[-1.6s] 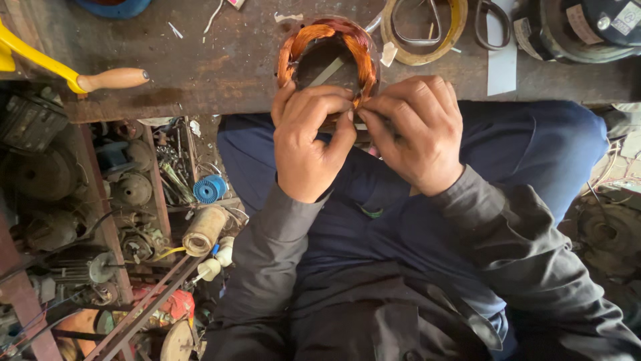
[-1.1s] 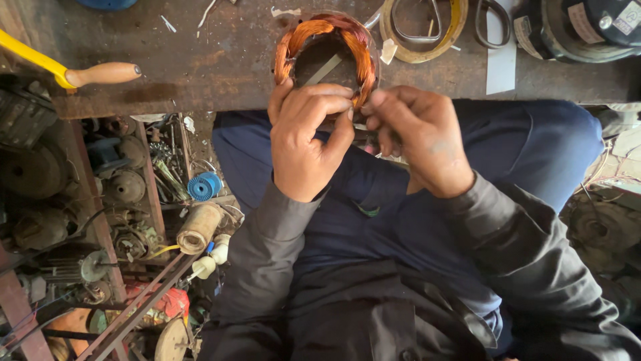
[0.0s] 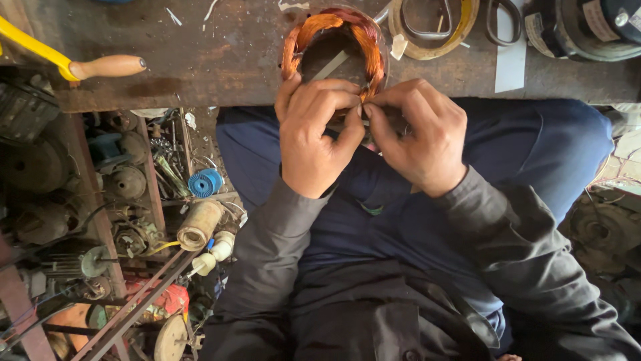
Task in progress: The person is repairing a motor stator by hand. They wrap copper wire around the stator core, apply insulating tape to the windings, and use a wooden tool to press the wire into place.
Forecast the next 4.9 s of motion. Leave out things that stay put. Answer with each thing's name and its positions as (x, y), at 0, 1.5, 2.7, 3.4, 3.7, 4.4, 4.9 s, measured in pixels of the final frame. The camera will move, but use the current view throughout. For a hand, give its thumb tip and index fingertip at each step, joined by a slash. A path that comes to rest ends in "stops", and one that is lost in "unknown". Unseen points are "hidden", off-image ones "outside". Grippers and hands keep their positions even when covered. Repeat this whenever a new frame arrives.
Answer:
left hand: (356, 111)/(355, 105) (363, 103)/(366, 92) (366, 105)/(368, 93) (366, 104)/(367, 91) (368, 105)/(368, 83) (366, 99)/(367, 92) (365, 102)/(366, 91)
right hand: (370, 107)/(379, 103) (385, 94)/(389, 84) (382, 119)/(387, 110) (385, 106)/(390, 98) (394, 91)/(400, 87) (377, 110)/(384, 105) (385, 87)/(391, 84)

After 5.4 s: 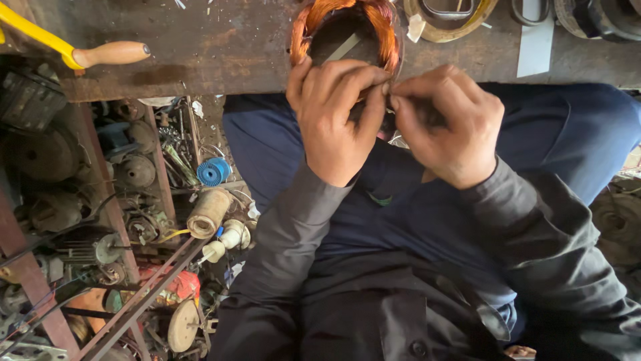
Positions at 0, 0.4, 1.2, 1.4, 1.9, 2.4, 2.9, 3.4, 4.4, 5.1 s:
right hand: (400, 97)/(403, 87) (400, 91)/(405, 88) (404, 96)/(406, 89) (404, 76)/(411, 68) (405, 97)/(410, 90) (407, 76)/(411, 66) (399, 83)/(408, 78) (403, 88)/(406, 78) (403, 90)/(407, 81) (398, 89)/(401, 75)

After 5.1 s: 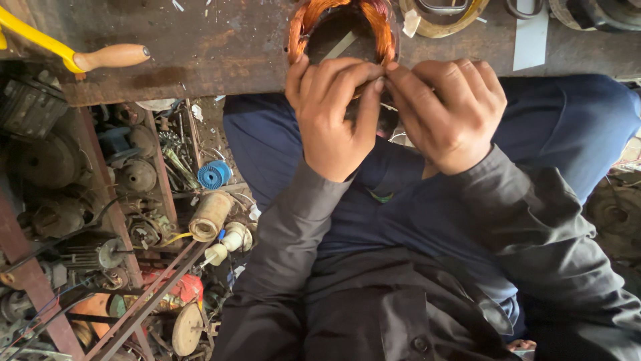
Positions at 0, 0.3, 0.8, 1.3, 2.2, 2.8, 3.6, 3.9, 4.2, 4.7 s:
motor stator with copper windings: (342, 38) (344, 38) (342, 39) (342, 43) (343, 42) (352, 51) (356, 60) (351, 62) (350, 55) (354, 47)
large metal scissors: (484, 3) (484, 3) (484, 3) (484, 3) (484, 3) (484, 3) outside (529, 36) outside (570, 190)
left hand: (376, 82)/(379, 74) (376, 82)/(381, 74) (376, 83)/(379, 75) (378, 81)/(381, 74) (380, 82)/(381, 73) (381, 89)/(383, 67) (384, 94)/(371, 98) (380, 92)/(364, 96) (375, 89)/(362, 88) (376, 87)/(373, 80)
right hand: (395, 84)/(398, 69) (398, 78)/(405, 79) (408, 89)/(416, 77) (396, 78)/(401, 75) (398, 61)/(401, 81) (441, 70)/(445, 68) outside/(498, 5) (525, 11)/outside (569, 135)/outside (517, 201)/(576, 142)

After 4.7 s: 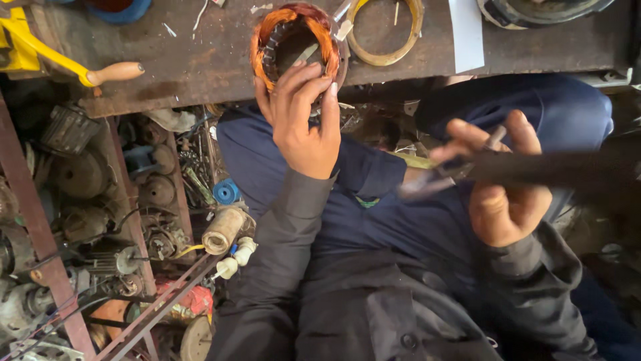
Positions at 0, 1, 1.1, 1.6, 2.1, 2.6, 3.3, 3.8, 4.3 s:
motor stator with copper windings: (298, 52) (294, 49) (294, 50) (294, 49) (289, 63) (289, 63) (289, 63) (289, 63) (302, 61)
large metal scissors: (511, 167) (437, 144) (436, 143) (436, 146) (447, 85) (400, 12) (409, 9) (417, 7) (417, 7)
left hand: (334, 88)/(328, 82) (331, 90)/(325, 84) (331, 90)/(326, 84) (330, 91)/(326, 86) (281, 108)/(273, 102) (268, 127)/(258, 136) (290, 116)/(262, 92) (307, 130)/(264, 105) (314, 109)/(303, 91)
right hand: (469, 184)/(515, 125) (461, 158)/(473, 131) (463, 156)/(472, 130) (461, 159)/(470, 132) (451, 124)/(491, 88) (417, 18)/(433, 5) unknown

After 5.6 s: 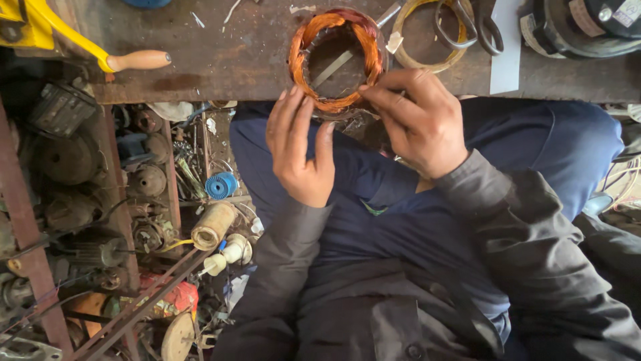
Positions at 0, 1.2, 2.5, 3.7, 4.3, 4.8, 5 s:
roll of masking tape: (433, 33) (433, 33) (433, 33) (467, 180) (454, 160) (463, 160) (456, 159)
left hand: (328, 121)/(310, 98) (345, 111)/(333, 89) (331, 129)/(327, 127) (410, 147)/(414, 117) (405, 166)/(413, 153) (415, 181)/(421, 169) (413, 162)/(418, 152)
right hand: (380, 108)/(365, 89) (363, 108)/(360, 90) (384, 118)/(383, 107) (490, 198)/(475, 180) (418, 209)/(435, 185) (416, 205)/(436, 179) (415, 201)/(433, 175)

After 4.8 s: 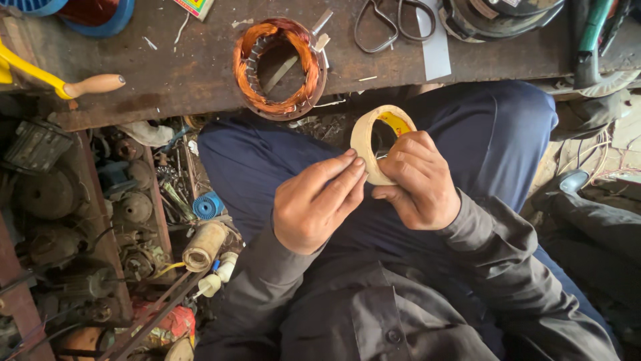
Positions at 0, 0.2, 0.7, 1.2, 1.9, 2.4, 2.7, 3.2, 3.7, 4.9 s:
roll of masking tape: (385, 144) (382, 145) (390, 138) (387, 139) (376, 142) (356, 180) (366, 219) (374, 157) (374, 45) (374, 45)
short strip of masking tape: hidden hidden hidden hidden hidden (319, 168) (348, 189) (242, 173) (302, 173) (299, 112)
left hand: (360, 172)/(358, 160) (357, 156)/(356, 145) (358, 159)/(358, 154) (361, 164)/(361, 154) (361, 168)/(349, 148) (301, 159)/(304, 160) (332, 180)/(331, 180) (220, 160)/(218, 155) (294, 178)/(226, 139) (286, 109)/(274, 112)
right hand: (369, 197)/(381, 170) (368, 193)/(379, 166) (369, 183)/(380, 160) (373, 187)/(381, 163) (371, 190)/(370, 164) (384, 195)/(363, 182) (366, 196)/(354, 176) (417, 129)/(396, 110) (345, 108)/(347, 106) (309, 98)/(307, 92)

